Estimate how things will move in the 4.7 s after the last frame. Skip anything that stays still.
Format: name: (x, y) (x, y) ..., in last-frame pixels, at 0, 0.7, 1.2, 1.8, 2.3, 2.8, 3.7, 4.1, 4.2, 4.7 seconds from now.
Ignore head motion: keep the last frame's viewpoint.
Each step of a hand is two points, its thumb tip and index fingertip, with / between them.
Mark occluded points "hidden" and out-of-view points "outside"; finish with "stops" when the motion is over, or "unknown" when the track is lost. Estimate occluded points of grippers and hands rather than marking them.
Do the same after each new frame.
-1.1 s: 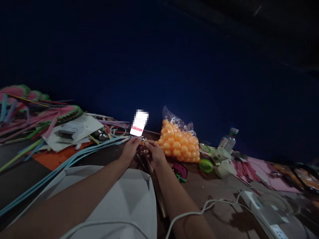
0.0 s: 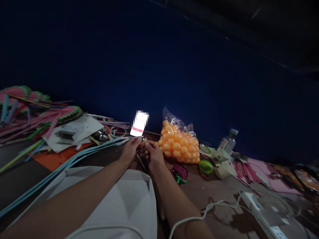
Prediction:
wooden-handled hammer: (159, 199) (159, 199) (159, 199) (159, 199) (156, 181) (160, 181) (156, 161) (153, 163) (154, 162) (155, 160)
left hand: (143, 138)/(143, 139) (143, 138)/(143, 139) (143, 138)/(144, 140) (143, 139)/(144, 139) (140, 137)/(140, 139) (139, 137)/(139, 139) stops
right hand: (145, 143)/(146, 143) (146, 142)/(146, 143) (145, 143)/(146, 144) (145, 141)/(148, 142) (151, 170)/(153, 168) (151, 165)/(150, 168) (152, 164)/(152, 154) stops

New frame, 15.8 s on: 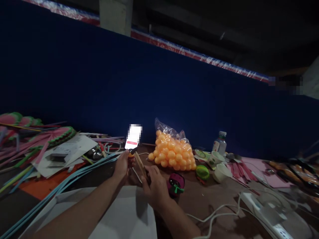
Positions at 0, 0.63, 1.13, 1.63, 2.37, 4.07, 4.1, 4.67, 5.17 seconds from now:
wooden-handled hammer: (144, 173) (146, 172) (145, 173) (147, 172) (148, 172) (152, 194) stops
right hand: (145, 178)/(143, 167) (146, 176)/(145, 165) (146, 177)/(144, 166) (146, 176)/(145, 164) (146, 176)/(146, 164) (155, 170)/(154, 168) (157, 169)/(157, 167) (183, 179)/(184, 184) (178, 179)/(178, 181)

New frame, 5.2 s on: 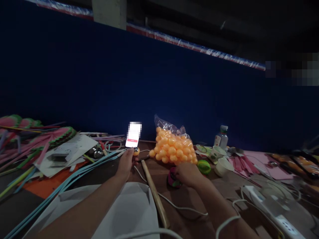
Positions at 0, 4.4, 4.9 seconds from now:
right hand: (179, 174)/(180, 177) (138, 154)/(140, 153) (138, 154)/(140, 153)

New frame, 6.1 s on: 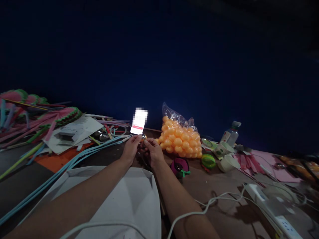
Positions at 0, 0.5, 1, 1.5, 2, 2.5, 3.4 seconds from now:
wooden-handled hammer: (159, 195) hidden hidden hidden hidden hidden (157, 177)
right hand: (145, 141)/(146, 141) (144, 141)/(146, 141) (144, 141)/(146, 141) (144, 141)/(146, 141) (144, 141)/(146, 141) (144, 140)/(146, 140) (150, 151)/(151, 150)

